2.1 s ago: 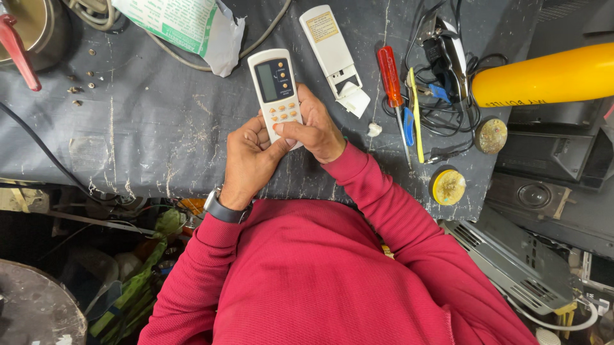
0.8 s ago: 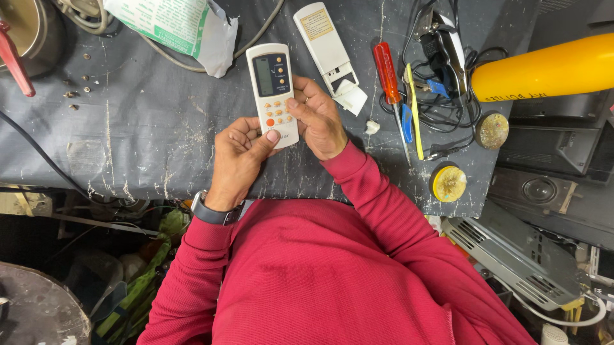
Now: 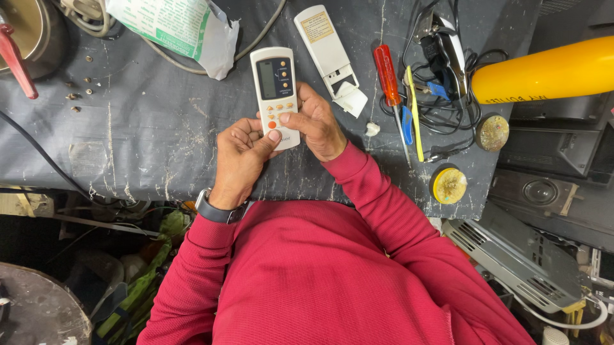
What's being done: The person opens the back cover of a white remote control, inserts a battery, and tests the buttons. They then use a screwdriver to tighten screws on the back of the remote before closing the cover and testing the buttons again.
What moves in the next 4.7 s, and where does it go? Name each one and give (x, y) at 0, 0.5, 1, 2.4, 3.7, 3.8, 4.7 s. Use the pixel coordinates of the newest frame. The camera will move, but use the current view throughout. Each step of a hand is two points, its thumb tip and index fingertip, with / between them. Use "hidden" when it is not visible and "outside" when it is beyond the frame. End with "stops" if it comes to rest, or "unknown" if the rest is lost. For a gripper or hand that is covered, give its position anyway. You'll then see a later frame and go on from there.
right hand: (284, 115)/(274, 91) (282, 106)/(273, 95) (282, 105)/(270, 93) (292, 89)/(275, 83) (276, 118)/(274, 87) stops

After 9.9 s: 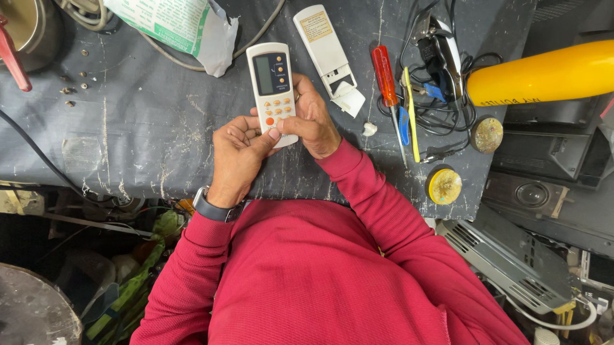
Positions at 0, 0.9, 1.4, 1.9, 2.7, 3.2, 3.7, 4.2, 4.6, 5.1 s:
white remote control with orange buttons: (274, 95) (317, 129) (308, 140) (309, 145) (313, 148) (301, 137) (249, 127) (249, 117) stops
small green-handled screwdriver: hidden hidden hidden hidden hidden hidden (341, 145) (323, 155) (271, 165) (260, 162)
left hand: (275, 128)/(273, 120) (297, 179)/(267, 161) (291, 180)/(276, 170) (293, 187)/(285, 183) (290, 187)/(284, 188) (297, 201)/(253, 145) (268, 159)/(266, 126) (269, 148)/(258, 119) stops
right hand: (283, 123)/(277, 76) (321, 161)/(297, 103) (317, 166)/(294, 119) (319, 179)/(290, 118) (309, 191)/(295, 115) (304, 174)/(289, 121) (340, 125)/(344, 115) (319, 163)/(317, 150) (274, 178)/(262, 163) (267, 177)/(252, 161)

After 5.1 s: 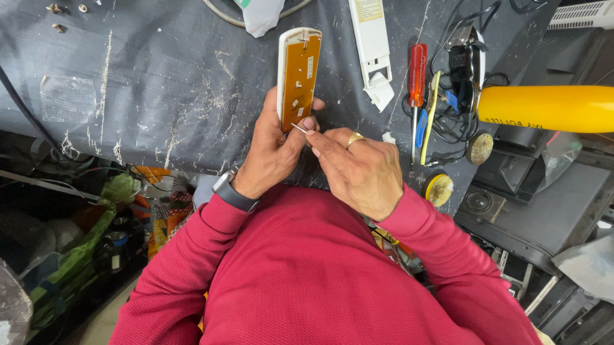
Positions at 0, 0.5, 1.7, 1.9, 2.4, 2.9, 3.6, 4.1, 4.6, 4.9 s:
white remote control with orange buttons: (298, 85) (300, 87) (299, 90) (306, 105) (302, 115) (303, 112) (299, 105) (300, 106) (297, 120) (297, 116)
small green-handled screwdriver: (310, 135) (313, 136) (315, 132) (360, 149) (345, 141) (340, 134) (333, 125) (324, 115) (353, 122) (328, 120)
left hand: (310, 118)/(303, 88) (303, 121)/(297, 79) (310, 122)/(310, 89) (315, 129)/(312, 97) (319, 126)/(316, 98) (320, 126)/(322, 105) (315, 118)/(317, 100) (314, 116)/(315, 95) (314, 116)/(307, 71) (309, 106)/(306, 66)
right hand: (319, 153)/(309, 133) (325, 156)/(301, 126) (326, 154)/(315, 131) (354, 152)/(348, 130) (347, 153)/(344, 138) (344, 150)/(339, 133) (341, 152)/(324, 116) (342, 139)/(322, 114) (363, 140)/(351, 113) (341, 143)/(330, 116)

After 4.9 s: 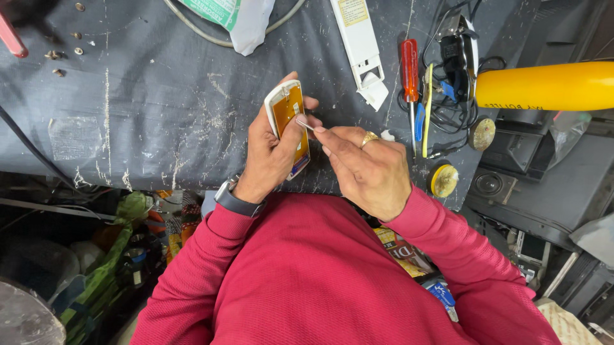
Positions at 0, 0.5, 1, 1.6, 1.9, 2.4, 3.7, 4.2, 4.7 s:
white remote control with orange buttons: (289, 128) (290, 128) (281, 117) (279, 107) (281, 118) (284, 138) (277, 120) (287, 132) (298, 107)
small green-handled screwdriver: (319, 132) (312, 129) (306, 124) (300, 118) (309, 123) (321, 115) (305, 98) (356, 103) (353, 110)
left hand: (299, 118)/(293, 78) (299, 118)/(298, 81) (290, 114)/(287, 73) (285, 111)/(280, 68) (290, 115)/(285, 74) (300, 109)/(300, 91) (295, 95)/(295, 77) (299, 101)/(299, 78) (300, 78)/(250, 42)
right hand: (334, 153)/(319, 129) (321, 147)/(307, 122) (317, 132)/(289, 104) (307, 117)/(287, 104) (307, 122)/(291, 106) (330, 125)/(321, 110) (317, 105)/(296, 87) (351, 117)/(342, 89) (310, 143)/(313, 107)

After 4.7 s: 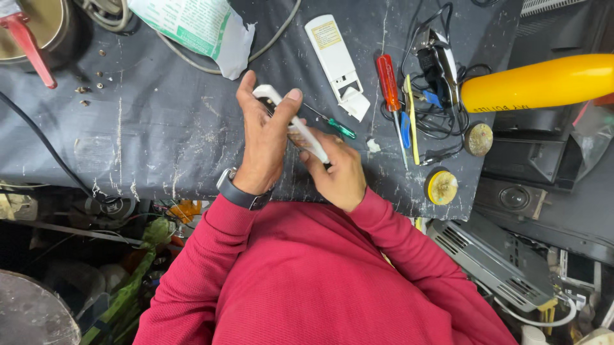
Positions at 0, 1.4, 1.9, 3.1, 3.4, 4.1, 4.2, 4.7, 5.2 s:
white remote control with orange buttons: (293, 125) (300, 110) (299, 111) (272, 107) stops
left hand: (293, 98)/(255, 73) (304, 147)/(298, 125) (303, 147)/(300, 126) (298, 146)/(279, 114) (289, 146)/(272, 113) stops
right hand: (304, 156)/(307, 125) (299, 137)/(295, 116) (300, 135)/(295, 116) (292, 126)/(272, 100) (274, 133)/(266, 99) (277, 132)/(267, 99) (277, 133)/(265, 98) (275, 130)/(266, 98) (281, 134)/(268, 98)

